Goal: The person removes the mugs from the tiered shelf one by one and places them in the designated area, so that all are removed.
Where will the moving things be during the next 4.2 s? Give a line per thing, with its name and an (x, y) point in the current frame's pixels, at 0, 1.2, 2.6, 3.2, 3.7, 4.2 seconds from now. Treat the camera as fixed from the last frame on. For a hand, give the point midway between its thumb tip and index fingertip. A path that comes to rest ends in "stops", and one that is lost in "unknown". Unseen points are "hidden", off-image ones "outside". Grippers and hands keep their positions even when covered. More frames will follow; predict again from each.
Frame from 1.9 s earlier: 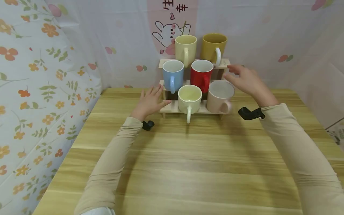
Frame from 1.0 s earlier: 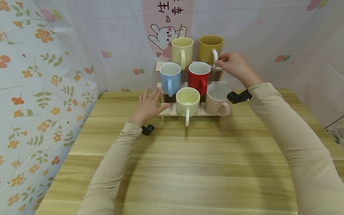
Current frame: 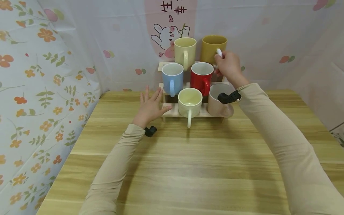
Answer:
mustard yellow mug with white handle: (213, 49) (238, 46) (241, 76) (235, 81) (233, 83) (232, 82)
right hand: (218, 58) (246, 54) (249, 82) (242, 90) (238, 91) (236, 92)

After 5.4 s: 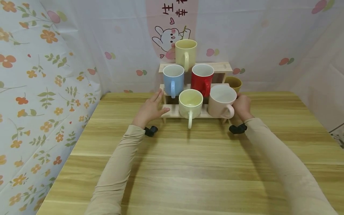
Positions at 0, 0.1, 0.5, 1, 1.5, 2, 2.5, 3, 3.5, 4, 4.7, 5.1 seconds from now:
right hand: (234, 98) (234, 98) (240, 92) (240, 85) (237, 76) (227, 71) (216, 66) (203, 59) (192, 57) (185, 60) (188, 55) (191, 53)

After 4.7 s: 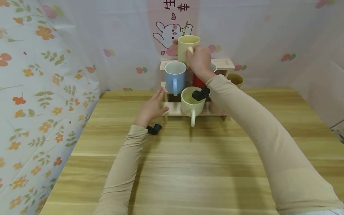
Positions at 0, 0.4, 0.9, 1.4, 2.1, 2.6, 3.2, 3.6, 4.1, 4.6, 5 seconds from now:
tall pale yellow mug: (188, 48) (190, 48) (194, 41) (202, 35) (222, 36) (244, 40) (261, 50) (264, 59) (261, 75) (255, 85) (253, 88)
right hand: (190, 52) (193, 49) (200, 42) (210, 36) (231, 35) (254, 40) (269, 51) (273, 60) (269, 75) (265, 85) (263, 89)

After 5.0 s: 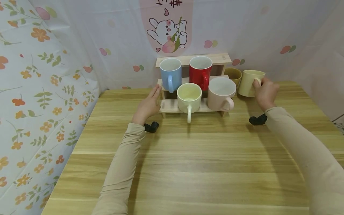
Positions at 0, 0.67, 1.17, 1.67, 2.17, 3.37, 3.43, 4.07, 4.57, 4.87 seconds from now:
right hand: (261, 83) (259, 84) (255, 86) (253, 87) (252, 87) (254, 79) (254, 80) (246, 78) (239, 78) (236, 77)

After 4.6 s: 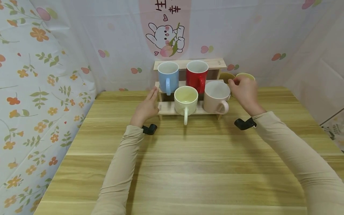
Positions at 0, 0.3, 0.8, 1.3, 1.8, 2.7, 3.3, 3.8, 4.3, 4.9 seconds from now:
right hand: (233, 82) (231, 81) (230, 79) (222, 79) (211, 80) (203, 82) (204, 82) (203, 83) (199, 84) (200, 82)

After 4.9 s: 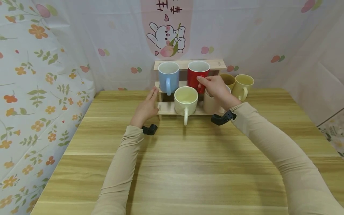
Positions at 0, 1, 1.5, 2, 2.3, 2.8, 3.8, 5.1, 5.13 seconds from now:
red mug: (198, 76) (219, 64) (248, 67) (268, 75) (271, 80) (267, 89) (261, 92) (260, 86) (260, 86)
right hand: (201, 82) (224, 71) (254, 73) (273, 80) (276, 85) (272, 92) (265, 98) (268, 91) (268, 91)

